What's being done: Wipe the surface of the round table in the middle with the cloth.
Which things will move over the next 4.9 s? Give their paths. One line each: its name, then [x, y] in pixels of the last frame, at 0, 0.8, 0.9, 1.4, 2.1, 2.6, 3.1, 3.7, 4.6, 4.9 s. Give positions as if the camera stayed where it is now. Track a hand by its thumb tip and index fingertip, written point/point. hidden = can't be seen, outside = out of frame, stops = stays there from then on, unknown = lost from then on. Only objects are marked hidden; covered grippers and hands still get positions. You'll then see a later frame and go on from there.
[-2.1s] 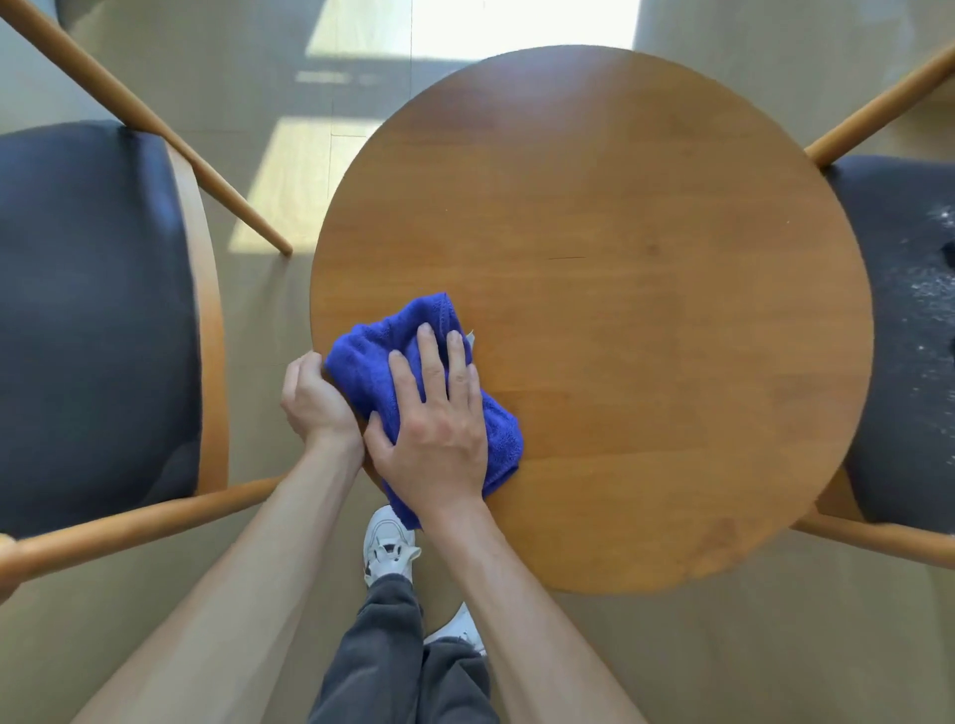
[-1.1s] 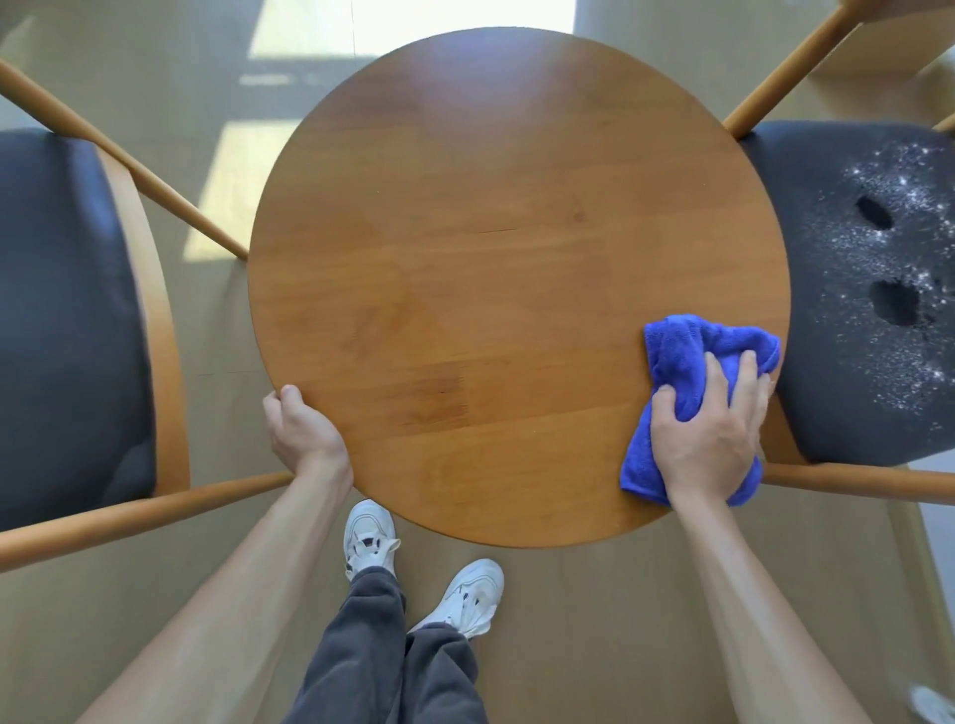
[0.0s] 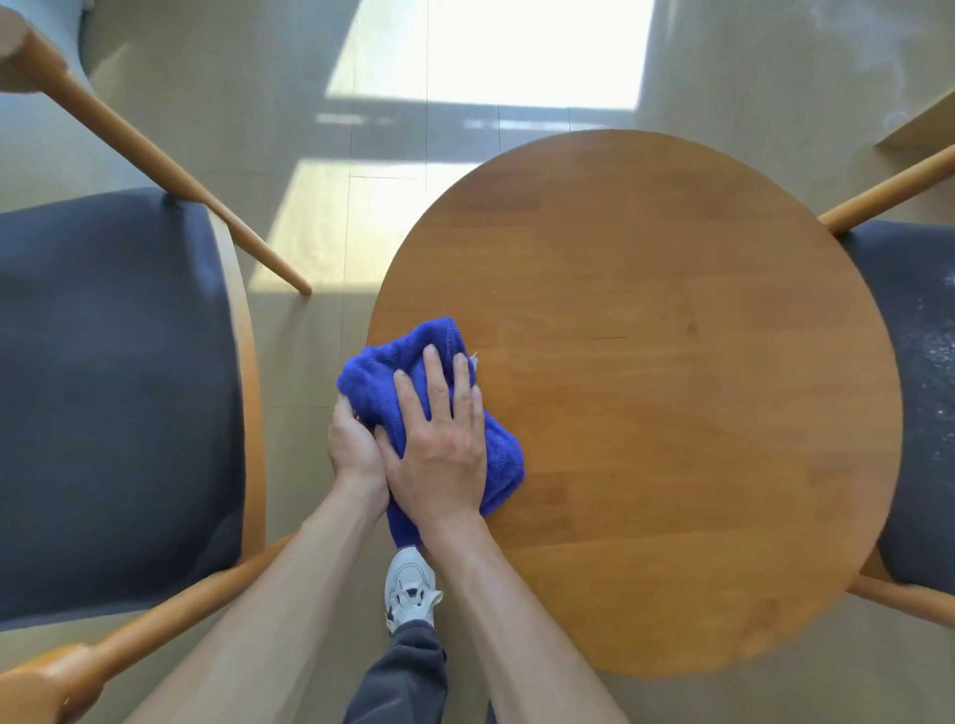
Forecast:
blue cleaning cloth: [433, 422] [631, 363] [667, 367] [849, 397] [722, 311] [455, 308] [451, 302] [650, 232] [862, 312] [789, 224]
left hand: [360, 387]/[393, 385] [421, 359]/[371, 336] [432, 363]/[383, 332] [489, 372]/[442, 334] [494, 373]/[442, 339] [452, 413]/[410, 368] [463, 418]/[422, 376] [542, 374]/[505, 326] [568, 342]/[507, 316] [566, 344]/[509, 316]
right hand: [388, 420]/[407, 375] [598, 352]/[615, 315] [632, 352]/[652, 317] [826, 376]/[851, 350] [690, 288]/[725, 263] [412, 308]/[429, 265] [423, 310]/[422, 268] [617, 230]/[631, 193] [851, 287]/[880, 274] [768, 202]/[798, 181]

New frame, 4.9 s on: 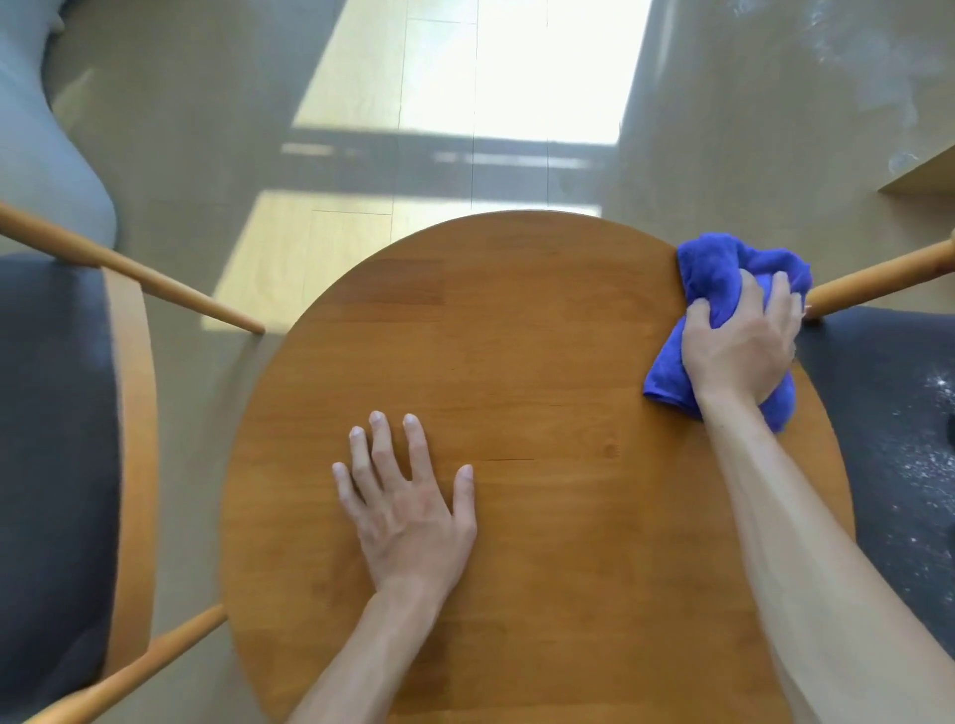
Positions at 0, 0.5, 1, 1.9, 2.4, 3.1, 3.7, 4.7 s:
blue cleaning cloth: [731, 328] [491, 272] [393, 320] [826, 464] [656, 483] [332, 611] [509, 710] outside
left hand: [457, 467]/[401, 424] [456, 467]/[403, 426] [435, 461]/[400, 440] [459, 471]/[396, 421] [433, 473]/[393, 418] [278, 544]/[265, 482] [376, 619]/[347, 548] [333, 621]/[333, 569]
right hand: [707, 304]/[744, 278] [452, 274]/[473, 229] [368, 338]/[368, 295] [819, 446]/[850, 415] [628, 465]/[661, 430] [272, 589]/[306, 533] [473, 702]/[491, 646] outside/[532, 712]

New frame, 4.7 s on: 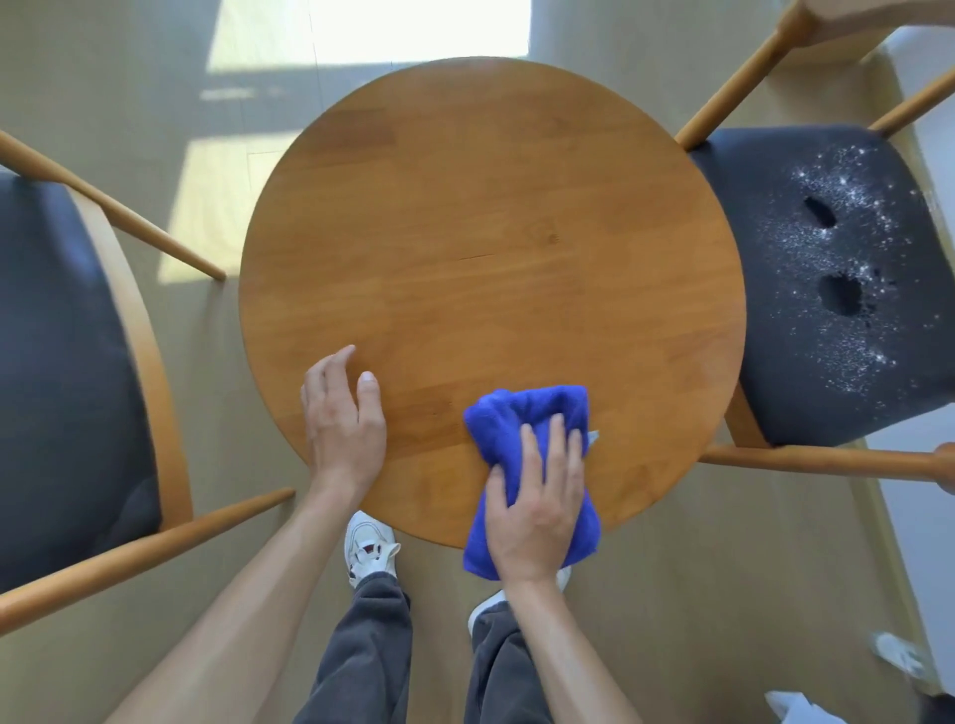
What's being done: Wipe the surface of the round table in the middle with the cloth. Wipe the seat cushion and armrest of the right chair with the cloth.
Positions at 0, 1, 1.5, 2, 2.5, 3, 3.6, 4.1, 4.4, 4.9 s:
blue cleaning cloth: [531, 478] [668, 379] [723, 361] [748, 444] [954, 447] outside outside outside [932, 227] [913, 205]
left hand: [362, 373]/[352, 347] [543, 369]/[536, 345] [601, 380]/[586, 354] [641, 424]/[615, 394] [798, 424]/[758, 390] [843, 349]/[798, 331] [919, 174]/[878, 152] [933, 13]/outside [866, 17]/outside [851, 15]/outside
right hand: [506, 463]/[528, 429] [645, 368]/[654, 335] [721, 348]/[747, 328] [766, 419]/[776, 392] outside outside outside outside [935, 211]/[934, 186] [899, 193]/[914, 178]

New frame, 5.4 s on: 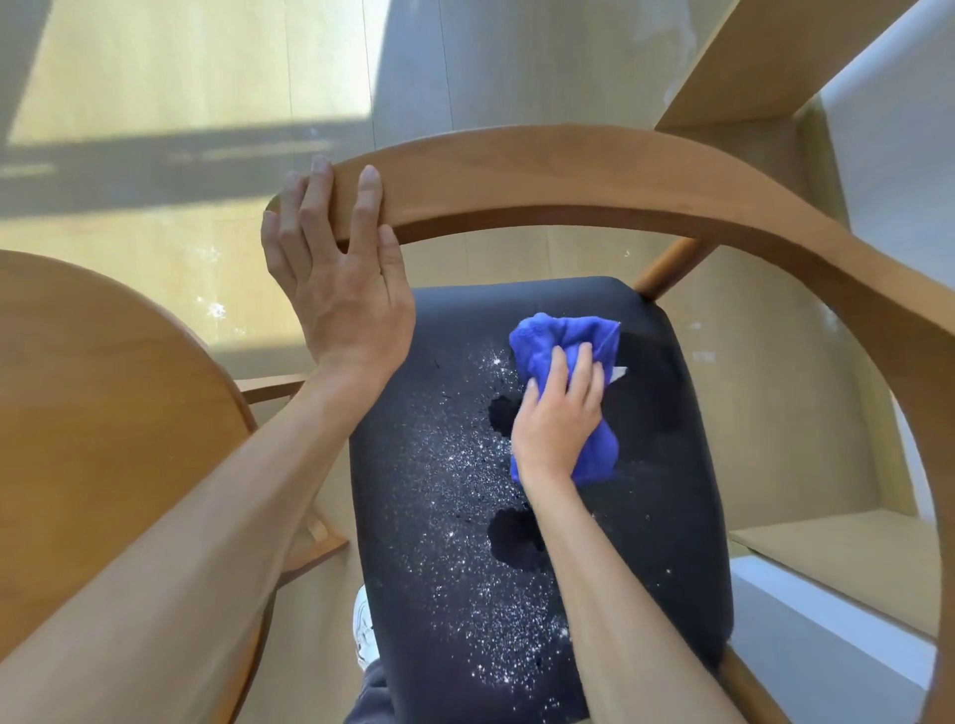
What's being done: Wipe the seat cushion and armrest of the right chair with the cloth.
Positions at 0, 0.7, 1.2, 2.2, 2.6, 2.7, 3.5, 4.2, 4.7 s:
blue cleaning cloth: [566, 394] [410, 453] [560, 384] [420, 414] [402, 476] [423, 475] [683, 497] [392, 546] [489, 550]
left hand: [369, 227]/[360, 171] [369, 224]/[356, 171] [366, 222]/[353, 168] [366, 222]/[362, 171] [366, 224]/[359, 171] [366, 224]/[358, 169] [371, 270]/[356, 186] stops
right hand: [528, 391]/[553, 360] [400, 467]/[373, 447] [555, 398]/[545, 361] [392, 423]/[369, 404] [405, 491]/[369, 488] [435, 497]/[393, 482] [685, 492]/[700, 468] [381, 578]/[355, 550] [506, 584]/[463, 560]

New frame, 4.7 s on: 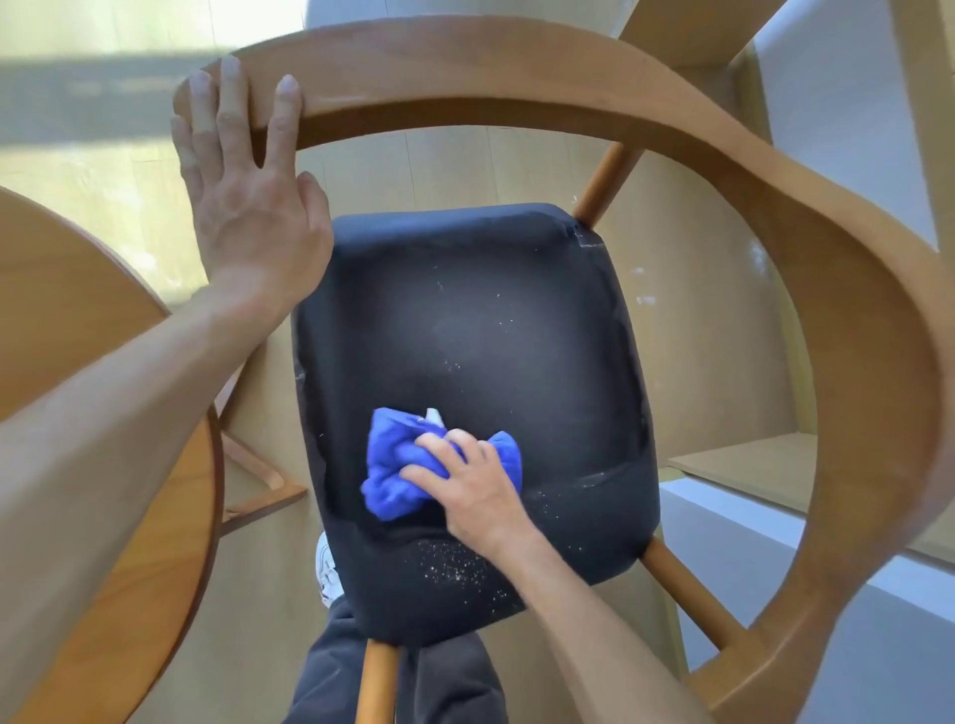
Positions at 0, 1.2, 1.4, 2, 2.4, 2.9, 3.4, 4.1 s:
blue cleaning cloth: [437, 464] [380, 554] [388, 539] [475, 368] [485, 343] [408, 489] [426, 470] [391, 428]
left hand: [297, 168]/[278, 71] [293, 187]/[274, 72] [293, 181]/[268, 69] [284, 213]/[258, 108] [287, 224]/[258, 108] [295, 222]/[265, 111] [400, 364]/[388, 364] [344, 382]/[336, 366]
right hand: [454, 494]/[412, 474] [353, 591]/[357, 529] [381, 578]/[362, 528] [475, 380]/[462, 347] [481, 352]/[481, 300] [419, 523]/[383, 489] [479, 420]/[437, 428] [454, 406]/[428, 385]

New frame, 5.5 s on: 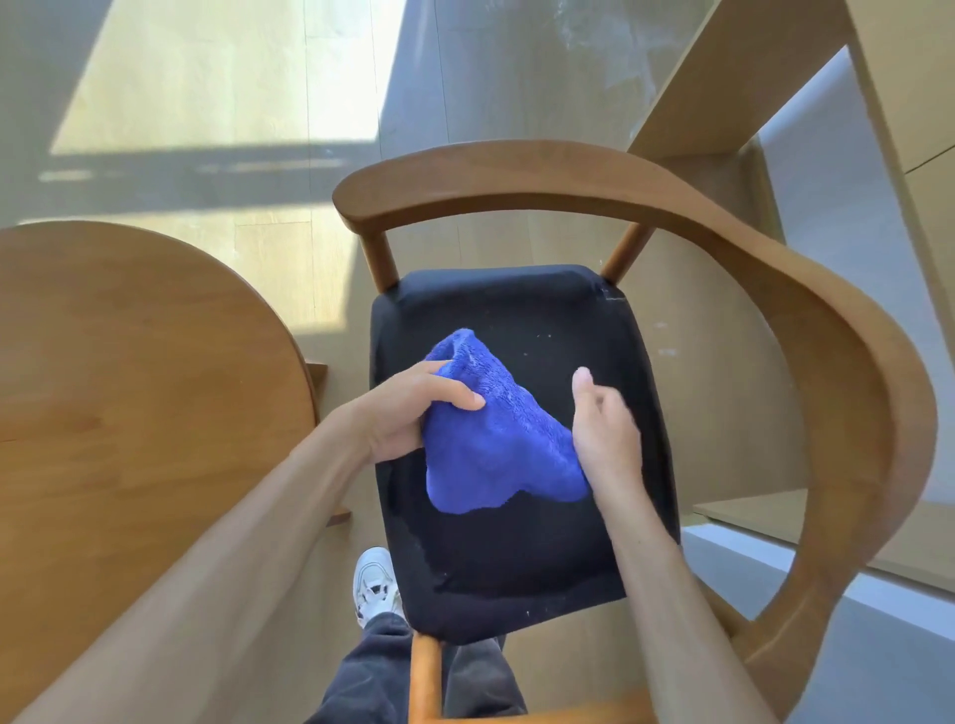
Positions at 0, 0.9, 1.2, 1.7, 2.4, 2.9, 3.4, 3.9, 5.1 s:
blue cleaning cloth: [495, 430] [490, 390] [491, 415] [485, 462] [534, 405] [551, 394] [628, 342] [559, 328] [593, 355]
left hand: [485, 409]/[502, 402] [420, 387]/[440, 317] [458, 377]/[454, 363] [496, 366]/[488, 348] [413, 224]/[397, 170] [423, 209]/[412, 161] stops
right hand: [580, 369]/[569, 395] [539, 420]/[547, 353] [614, 352]/[580, 425] [522, 445]/[513, 465] [497, 429]/[521, 380] [520, 372]/[535, 349] [618, 297]/[640, 296] [525, 307]/[541, 304] [568, 326]/[599, 312]

